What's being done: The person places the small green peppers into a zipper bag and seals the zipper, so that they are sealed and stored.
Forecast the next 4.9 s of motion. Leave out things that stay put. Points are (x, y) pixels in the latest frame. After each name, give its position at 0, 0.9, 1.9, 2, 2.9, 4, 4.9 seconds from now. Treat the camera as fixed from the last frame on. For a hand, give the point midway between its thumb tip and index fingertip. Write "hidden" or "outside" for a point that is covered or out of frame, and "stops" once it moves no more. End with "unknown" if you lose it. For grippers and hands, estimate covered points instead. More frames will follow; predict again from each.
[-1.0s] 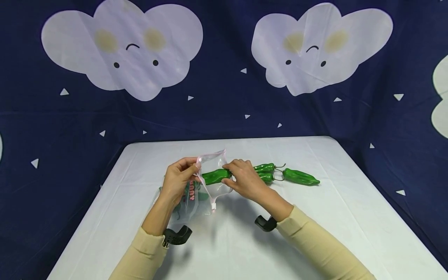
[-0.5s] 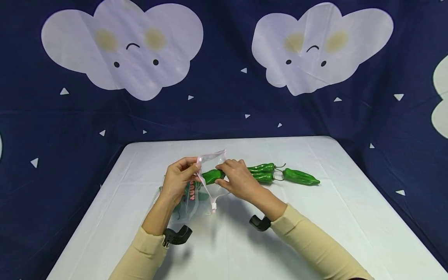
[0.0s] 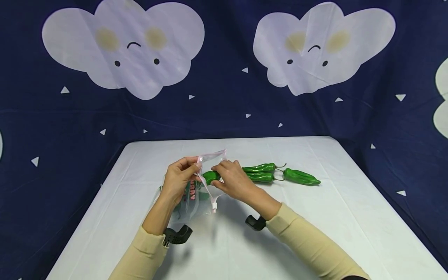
small green pepper: (206, 180) (197, 193) stops
right hand: (211, 177) (208, 177) (230, 177) (234, 177) (259, 177) (267, 177) (272, 181)

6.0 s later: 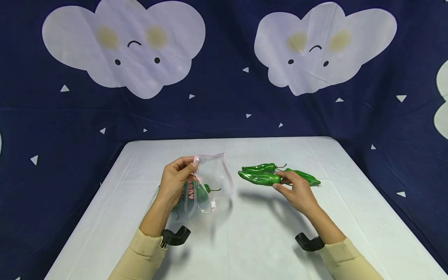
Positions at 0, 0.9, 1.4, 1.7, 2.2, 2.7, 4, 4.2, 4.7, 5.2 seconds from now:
small green pepper: (260, 178) (242, 184) (225, 183) (217, 181) (211, 180) (206, 181) (197, 181) (188, 189) hidden hidden
right hand: (275, 179) (259, 183) (240, 182) (231, 180) (222, 178) (215, 179) (209, 177) (211, 178) (221, 178) (236, 175)

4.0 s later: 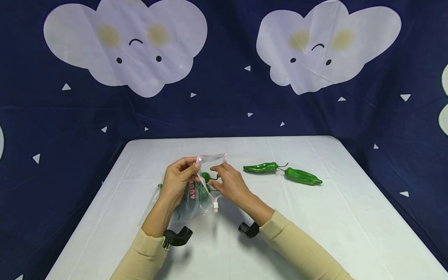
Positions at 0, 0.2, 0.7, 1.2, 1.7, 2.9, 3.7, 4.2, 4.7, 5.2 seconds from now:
small green pepper: (199, 180) (190, 187) hidden hidden hidden hidden hidden hidden hidden hidden
right hand: (210, 176) (212, 177) (223, 177) (238, 175) (257, 173) (309, 173) (313, 176) (314, 179) stops

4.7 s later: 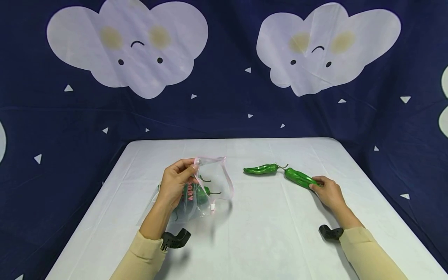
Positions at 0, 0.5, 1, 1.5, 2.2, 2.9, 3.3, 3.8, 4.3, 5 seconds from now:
small green pepper: (302, 180) (303, 180) (297, 179) (285, 180) (262, 183) (241, 186) (231, 185) (221, 184) (215, 183) (210, 185)
right hand: (314, 181) (315, 182) (310, 180) (298, 182) (274, 186) (252, 187) (243, 186) (232, 184) (224, 183) (215, 184)

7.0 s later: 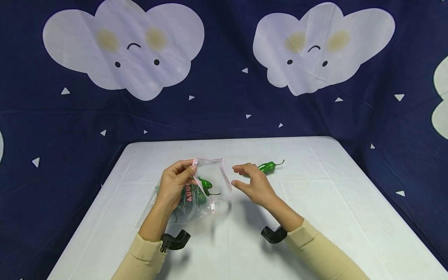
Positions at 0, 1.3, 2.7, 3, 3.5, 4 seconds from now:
small green pepper: (265, 168) (260, 170) (264, 162) (258, 164) (256, 166) (259, 169)
right hand: (234, 176) (266, 165) (273, 169) (272, 168) (268, 168) (272, 169)

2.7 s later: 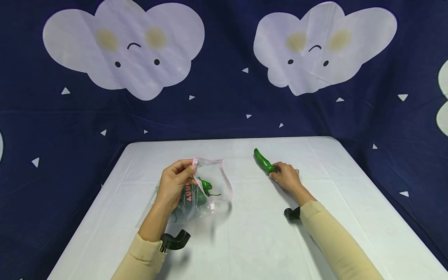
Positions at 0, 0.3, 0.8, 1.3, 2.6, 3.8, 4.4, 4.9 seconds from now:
small green pepper: (264, 163) (259, 164) (257, 166) (259, 169) (250, 172) (215, 186) (209, 185) (205, 186)
right hand: (273, 169) (272, 168) (269, 168) (273, 169) (268, 174) (229, 184) (219, 182) (213, 183)

